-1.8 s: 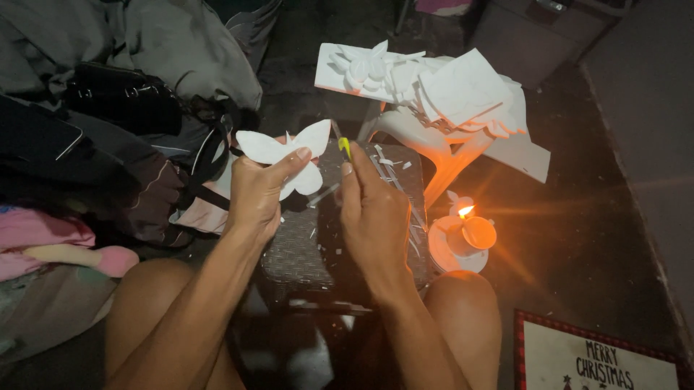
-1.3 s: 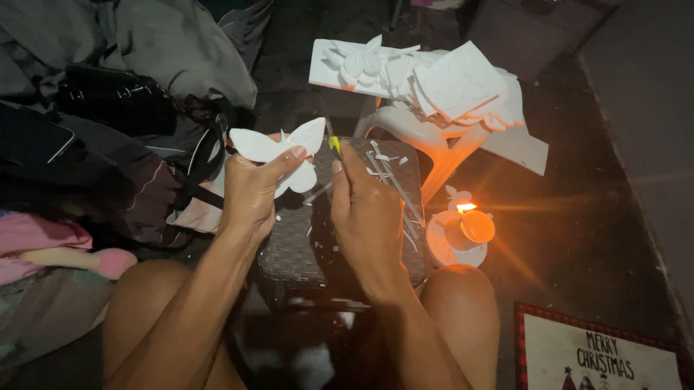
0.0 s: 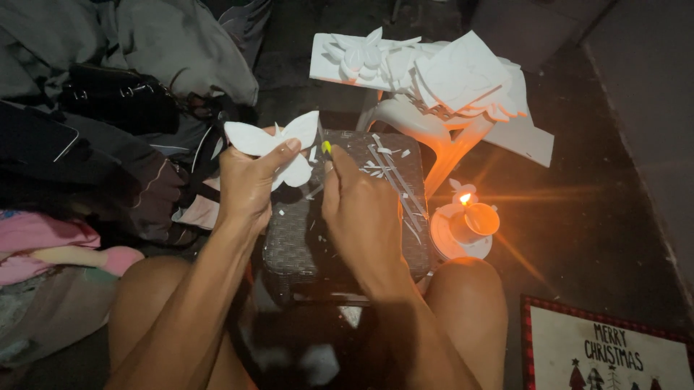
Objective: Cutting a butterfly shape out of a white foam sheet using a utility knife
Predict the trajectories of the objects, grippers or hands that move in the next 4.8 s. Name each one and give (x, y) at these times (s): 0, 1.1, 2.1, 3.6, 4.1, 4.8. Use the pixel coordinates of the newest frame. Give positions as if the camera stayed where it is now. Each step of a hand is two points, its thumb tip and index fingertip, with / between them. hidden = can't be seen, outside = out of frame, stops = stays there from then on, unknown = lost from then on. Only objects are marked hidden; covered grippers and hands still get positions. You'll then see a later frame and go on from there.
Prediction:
white foam butterfly: (278, 145) (274, 141) (278, 142) (281, 142) (285, 145) (292, 146)
yellow-handled utility knife: (327, 148) (322, 159) (318, 160) (318, 164) (319, 168) (337, 173)
left hand: (295, 143)/(281, 134) (293, 139)/(278, 132) (297, 140)/(280, 132) (297, 140)/(285, 134) (301, 143)/(288, 135) (307, 146)/(296, 138)
right hand: (333, 168)/(334, 150) (326, 178)/(328, 162) (328, 174)/(317, 162) (329, 174)/(319, 169) (336, 173)/(325, 173) (353, 178)/(343, 176)

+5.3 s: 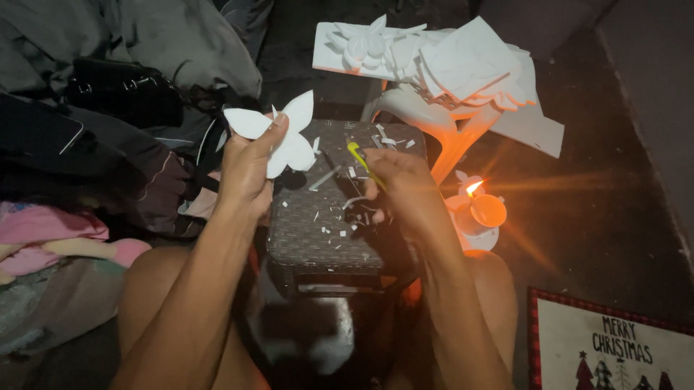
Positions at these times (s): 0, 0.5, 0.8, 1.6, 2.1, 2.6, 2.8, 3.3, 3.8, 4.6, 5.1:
white foam butterfly: (279, 132) (282, 132) (282, 131) (284, 132) (287, 132) (285, 132) (285, 130) (286, 131) (294, 135) stops
yellow-handled utility knife: (356, 152) (345, 140) (345, 138) (336, 141) (336, 142) (331, 142) (332, 149) (328, 140) (390, 128) (329, 144) (323, 147)
left hand: (283, 117)/(280, 116) (292, 126)/(285, 122) (294, 125)/(287, 122) (295, 128)/(288, 124) (298, 129)/(290, 125) (295, 130)/(289, 125) (295, 129)/(289, 123) (295, 129)/(286, 122) (298, 145)/(291, 129) (299, 139)/(291, 132) (303, 141)/(296, 134)
right hand: (373, 159)/(364, 155) (355, 159)/(345, 140) (354, 157)/(345, 137) (347, 157)/(341, 144) (346, 159)/(341, 147) (335, 160)/(337, 147) (336, 168)/(339, 156) (331, 160)/(332, 150) (398, 144)/(392, 136) (335, 166)/(336, 146) (332, 168)/(330, 150)

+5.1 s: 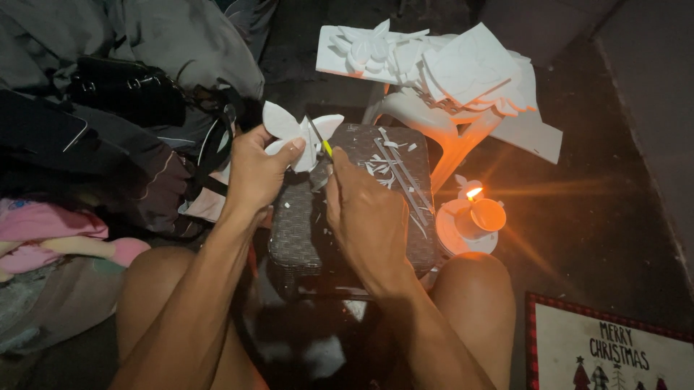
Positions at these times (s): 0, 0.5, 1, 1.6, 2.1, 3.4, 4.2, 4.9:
white foam butterfly: (303, 136) (308, 138) (309, 140) (308, 140) (307, 140) (311, 141) (310, 148) (315, 171)
yellow-handled utility knife: (327, 148) (329, 146) (331, 147) (330, 139) (327, 150) (332, 157) (386, 129) (353, 146)
left hand: (306, 142)/(299, 135) (308, 150)/(305, 140) (310, 153)/(307, 145) (314, 149)/(305, 137) (311, 151)/(304, 139) (310, 153)/(305, 138) (308, 155)/(297, 130) (314, 181)/(316, 146)
right hand: (335, 170)/(334, 151) (337, 170)/(336, 153) (336, 168)/(335, 154) (336, 162)/(337, 145) (331, 171)/(333, 159) (340, 174)/(341, 182) (399, 146)/(392, 138) (345, 161)/(353, 179)

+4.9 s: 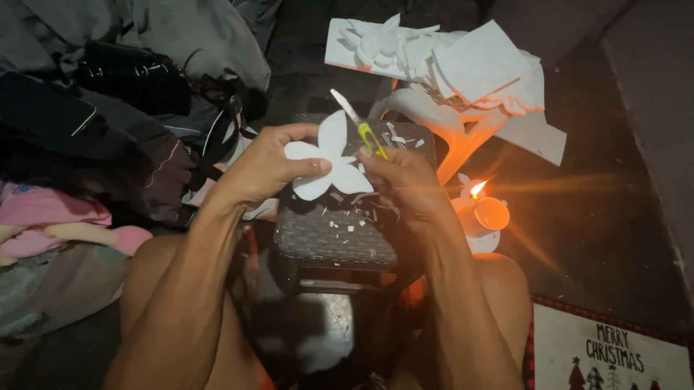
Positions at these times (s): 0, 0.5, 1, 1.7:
white foam butterfly: (329, 161) (319, 148) (317, 106) (295, 96)
yellow-handled utility knife: (369, 138) (371, 137) (370, 135) (341, 146)
left hand: (328, 172)/(330, 137) (324, 159)/(309, 104) (323, 130)/(311, 119) (295, 122)/(288, 98)
right hand: (360, 152)/(367, 171) (362, 142)/(364, 165) (364, 142)/(356, 157) (350, 176)/(350, 144)

